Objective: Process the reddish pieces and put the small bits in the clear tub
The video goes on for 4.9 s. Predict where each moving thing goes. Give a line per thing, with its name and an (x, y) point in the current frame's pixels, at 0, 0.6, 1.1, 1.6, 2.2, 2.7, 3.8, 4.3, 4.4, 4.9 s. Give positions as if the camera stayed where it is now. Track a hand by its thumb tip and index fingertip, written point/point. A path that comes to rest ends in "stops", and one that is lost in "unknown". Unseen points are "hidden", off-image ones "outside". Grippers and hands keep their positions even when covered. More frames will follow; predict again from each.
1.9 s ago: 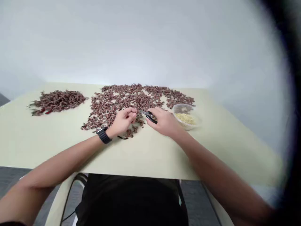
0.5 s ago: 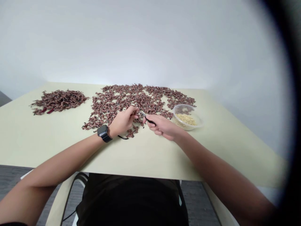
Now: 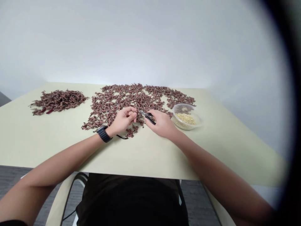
left hand: (139, 114)/(138, 114) (139, 113)/(139, 114) (138, 114)/(138, 114) (136, 116)/(138, 111) (139, 114)/(139, 115) (139, 114)/(139, 116) (138, 113)/(138, 116) (136, 118)/(132, 119) (135, 119)/(132, 120) (138, 114)/(136, 118)

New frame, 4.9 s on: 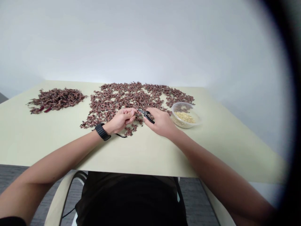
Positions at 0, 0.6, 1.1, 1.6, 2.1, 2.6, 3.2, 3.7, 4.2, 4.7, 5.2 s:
left hand: (137, 113)/(135, 117) (138, 112)/(136, 115) (135, 112)/(133, 112) (135, 116)/(134, 112) (134, 117)/(133, 112) (135, 117)/(134, 112) (135, 116)/(134, 112) (134, 108)/(136, 109) (137, 112)/(141, 109) (138, 112)/(141, 110) (137, 110)/(141, 116)
right hand: (146, 118)/(145, 113) (141, 118)/(142, 119) (148, 113)/(148, 115) (145, 116)/(143, 116) (144, 117)/(144, 119) (144, 117)/(145, 120) (144, 117)/(145, 120) (145, 116)/(147, 120) (144, 118)/(145, 120) (146, 113)/(145, 122) (145, 118)/(145, 113)

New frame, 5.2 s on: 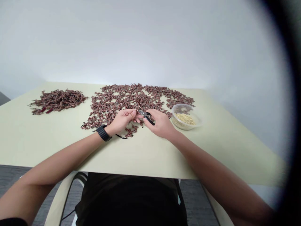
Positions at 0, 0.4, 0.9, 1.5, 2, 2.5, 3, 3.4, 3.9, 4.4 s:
left hand: (137, 112)/(141, 118) (138, 113)/(141, 115) (138, 114)/(142, 114) (138, 113)/(142, 115) (138, 114)/(141, 111) (141, 110)/(143, 112) (140, 114)/(141, 121) (139, 114)/(138, 120) (139, 114)/(142, 113) (140, 114)/(142, 111)
right hand: (145, 119)/(145, 114) (144, 119)/(145, 121) (144, 116)/(143, 123) (144, 119)/(145, 121) (144, 116)/(144, 124) (147, 115)/(148, 117) (144, 118)/(146, 116) (145, 119)/(145, 113) (145, 118)/(145, 112) (143, 118)/(143, 118)

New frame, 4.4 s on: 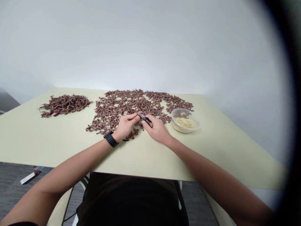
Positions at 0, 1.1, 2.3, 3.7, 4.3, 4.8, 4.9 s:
right hand: (144, 122)/(144, 122) (145, 121)/(145, 119) (143, 120)/(144, 124) (147, 120)/(148, 120) (147, 116)/(145, 124) (148, 120)/(148, 118) (148, 120)/(148, 117)

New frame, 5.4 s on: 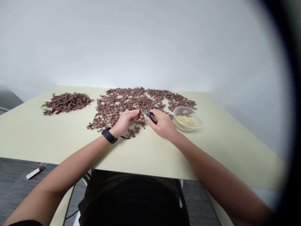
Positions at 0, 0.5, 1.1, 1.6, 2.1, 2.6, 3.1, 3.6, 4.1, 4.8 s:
left hand: (140, 111)/(142, 116) (139, 111)/(143, 114) (140, 112)/(143, 116) (141, 113)/(146, 109) (141, 112)/(145, 111) (141, 113)/(144, 109) (141, 112)/(144, 110) (141, 111)/(144, 113) stops
right hand: (149, 118)/(148, 115) (149, 118)/(149, 113) (148, 118)/(148, 113) (150, 113)/(148, 123) (148, 116)/(149, 121) (150, 115)/(150, 120) (150, 118)/(150, 113) (150, 118)/(151, 113) (148, 118)/(150, 121) (149, 117)/(150, 116)

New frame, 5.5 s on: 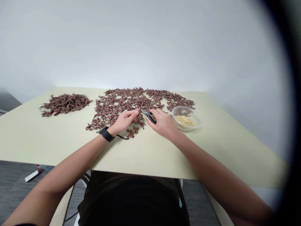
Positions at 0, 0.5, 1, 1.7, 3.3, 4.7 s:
black-handled metal pliers: (149, 116) (149, 116) (149, 116) (149, 116) (150, 121) (153, 126)
left hand: (140, 112)/(139, 120) (139, 112)/(139, 119) (139, 112)/(140, 119) (139, 113)/(139, 120) (100, 99)/(94, 92) (119, 113)/(120, 111)
right hand: (149, 118)/(149, 113) (149, 118)/(149, 113) (149, 118)/(150, 113) (148, 118)/(150, 116) (147, 121)/(150, 122) unknown

